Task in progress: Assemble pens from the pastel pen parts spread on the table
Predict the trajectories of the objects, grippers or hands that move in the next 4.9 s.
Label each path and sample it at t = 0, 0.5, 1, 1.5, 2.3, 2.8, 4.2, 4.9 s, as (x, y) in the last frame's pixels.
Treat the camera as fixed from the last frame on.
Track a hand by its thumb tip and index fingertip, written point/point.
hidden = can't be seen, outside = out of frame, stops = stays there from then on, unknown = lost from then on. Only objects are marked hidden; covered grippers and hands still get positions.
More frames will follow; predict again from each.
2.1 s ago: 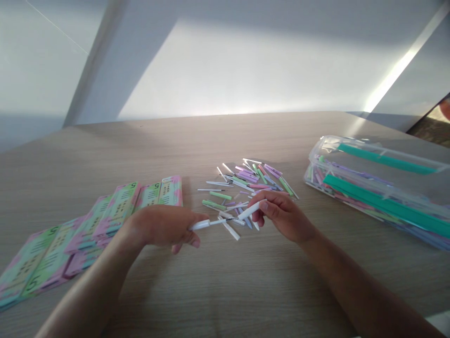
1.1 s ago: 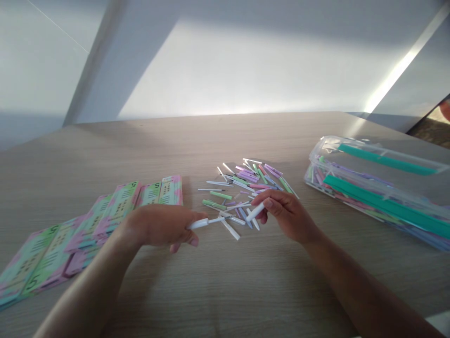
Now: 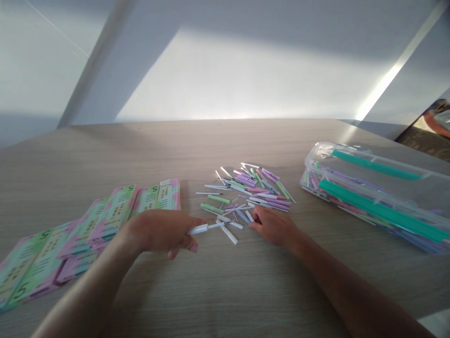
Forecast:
white tapered pen barrel: hidden (247, 204) (241, 219) (244, 215) (254, 206) (255, 210) (259, 214) (259, 216)
right hand: (253, 224)/(258, 222) (253, 210)/(254, 210) (248, 221)/(244, 222) (254, 214)/(251, 215) (260, 212)/(260, 207) (258, 216)/(263, 212) (268, 202)/(265, 207) (263, 209)/(260, 217)

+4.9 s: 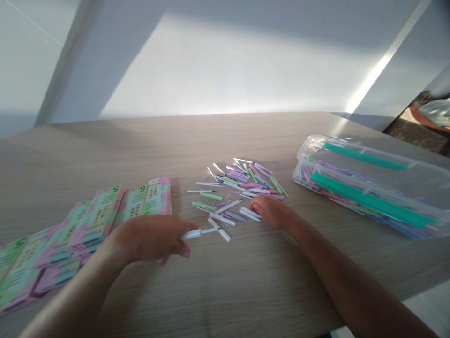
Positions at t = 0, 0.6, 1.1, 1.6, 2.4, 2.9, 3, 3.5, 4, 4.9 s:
white tapered pen barrel: (249, 216) (249, 216) (249, 216) (249, 216) (249, 216) (249, 216) (249, 216) (245, 213) (244, 204) (236, 222)
left hand: (182, 250)/(193, 247) (181, 249)/(190, 250) (185, 249)/(192, 247) (183, 244)/(191, 242) (184, 243)/(191, 240) (185, 243)/(192, 239) (185, 243)/(193, 238) (184, 243)/(192, 239) (182, 247)/(191, 245) (185, 251)/(192, 249)
right hand: (255, 205)/(253, 213) (261, 196)/(257, 202) (293, 174)/(287, 177) (286, 178)/(283, 182) (283, 181)/(280, 185) (258, 206)/(259, 208) (257, 208)/(258, 210) (251, 216)/(253, 214) (251, 209)/(252, 208) (243, 227)/(237, 224)

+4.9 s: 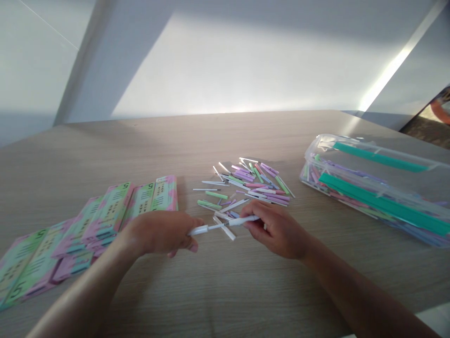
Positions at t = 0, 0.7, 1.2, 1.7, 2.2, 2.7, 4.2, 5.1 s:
white pen barrel with refill: (200, 230) (203, 234) (202, 236) (202, 238) (202, 239) (203, 240) (203, 243) (200, 235)
white tapered pen barrel: (243, 221) (227, 229) (222, 232) (222, 237) (222, 239) (223, 239) (217, 242) (237, 228)
left hand: (191, 247)/(198, 246) (194, 253)/(200, 249) (193, 255)/(200, 246) (192, 254)/(202, 244) (195, 258)/(203, 247) (195, 257)/(204, 248) (189, 259)/(206, 248) (190, 255)/(200, 249)
right hand: (248, 226)/(243, 223) (234, 235)/(228, 230) (228, 237)/(223, 235) (225, 245)/(219, 233) (223, 248)/(218, 236) (223, 252)/(220, 236) (224, 246)/(226, 248) (236, 232)/(232, 233)

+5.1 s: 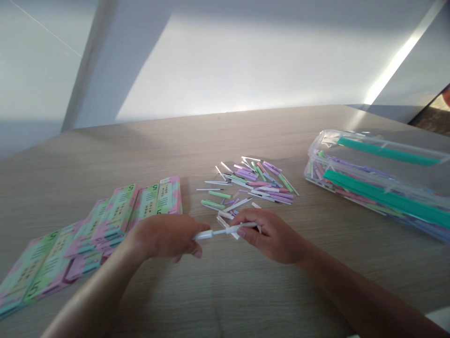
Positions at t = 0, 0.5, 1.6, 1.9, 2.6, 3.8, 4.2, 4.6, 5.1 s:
white tapered pen barrel: (240, 227) (247, 216) (224, 216) hidden hidden hidden hidden hidden hidden
left hand: (194, 254)/(205, 249) (191, 249)/(201, 245) (196, 252)/(207, 246) (194, 251)/(205, 247) (195, 253)/(202, 249) (194, 245)/(202, 243) (194, 247)/(205, 245) (197, 251)/(207, 247) (197, 252)/(209, 244)
right hand: (240, 231)/(235, 232) (251, 216)/(247, 221) (227, 238)/(222, 231) (221, 243)/(220, 223) (234, 242)/(228, 216) (251, 307)/(249, 281) (258, 337)/(258, 326) (254, 305)/(255, 303) (243, 214)/(242, 205)

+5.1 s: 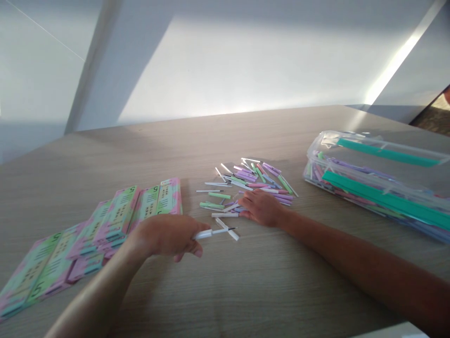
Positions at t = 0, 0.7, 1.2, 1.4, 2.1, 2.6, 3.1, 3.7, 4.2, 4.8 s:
white pen barrel with refill: (204, 234) (209, 224) (213, 224) (216, 224) (215, 223) (220, 224) (222, 223) (223, 221) (224, 224) (222, 234)
purple pen barrel: hidden hidden hidden hidden hidden hidden hidden hidden (269, 187) (267, 235)
thin white pen refill: hidden hidden hidden hidden (295, 180) (293, 175) (298, 177) (304, 180) stops
left hand: (197, 253)/(208, 245) (194, 244)/(204, 243) (195, 245)/(204, 246) (197, 244)/(203, 247) (198, 243)/(203, 245) (200, 245)/(204, 247) (201, 242)/(205, 244) (202, 243)/(206, 243) (203, 243)/(206, 245) (200, 248)/(205, 251)
right hand: (242, 215)/(241, 206) (272, 193)/(263, 189) (253, 233)/(252, 232) (244, 221)/(242, 221) (277, 183)/(271, 180) (286, 175)/(279, 173) (285, 192)/(284, 191) (284, 194)/(285, 194) (280, 188)/(272, 183) (272, 240)/(269, 246)

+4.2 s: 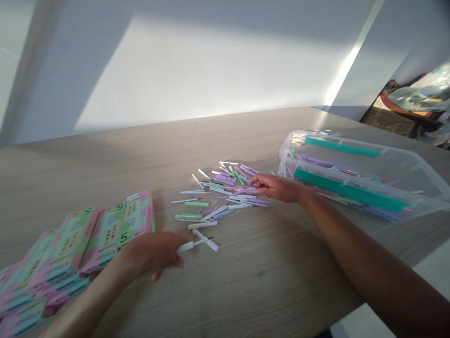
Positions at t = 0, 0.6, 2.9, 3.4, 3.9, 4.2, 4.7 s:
white pen barrel with refill: (186, 246) (178, 262) (209, 205) (209, 205) (209, 205) (209, 205) hidden
purple pen barrel: (246, 191) (245, 242) (230, 204) (215, 220) (179, 246) (169, 235) (170, 231)
right hand: (256, 191)/(249, 186) (249, 247)/(247, 254) (234, 203)/(233, 196) (223, 217)/(220, 218) (174, 258)/(167, 256) (174, 248)/(160, 237) (190, 197)/(192, 190)

